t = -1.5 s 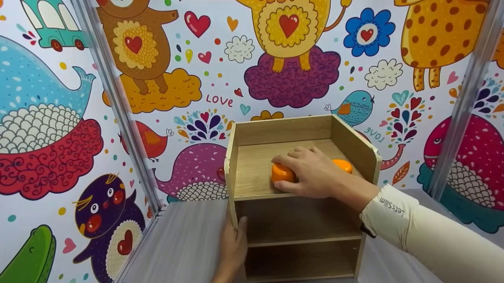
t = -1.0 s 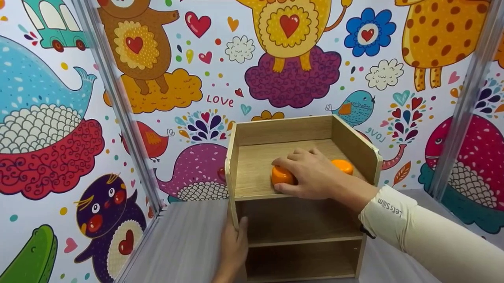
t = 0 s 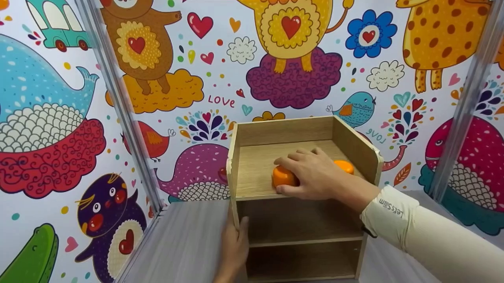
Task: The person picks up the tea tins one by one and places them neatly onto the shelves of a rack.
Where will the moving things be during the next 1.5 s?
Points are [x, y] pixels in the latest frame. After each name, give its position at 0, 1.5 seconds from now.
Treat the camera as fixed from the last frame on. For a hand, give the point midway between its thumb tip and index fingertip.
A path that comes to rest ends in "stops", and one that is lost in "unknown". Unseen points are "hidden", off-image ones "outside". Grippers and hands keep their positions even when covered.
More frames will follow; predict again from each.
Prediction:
right hand: [275, 178] [291, 253]

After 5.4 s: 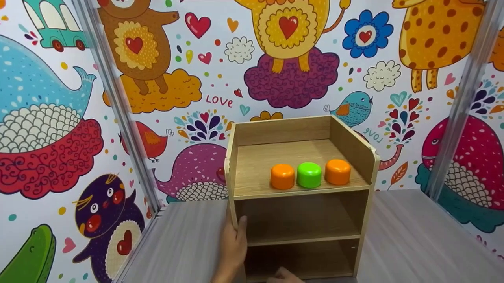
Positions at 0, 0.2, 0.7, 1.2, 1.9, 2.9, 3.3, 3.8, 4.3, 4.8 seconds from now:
orange tea tin: hidden hidden hidden [261, 268] [257, 211] [254, 174] [254, 176] stops

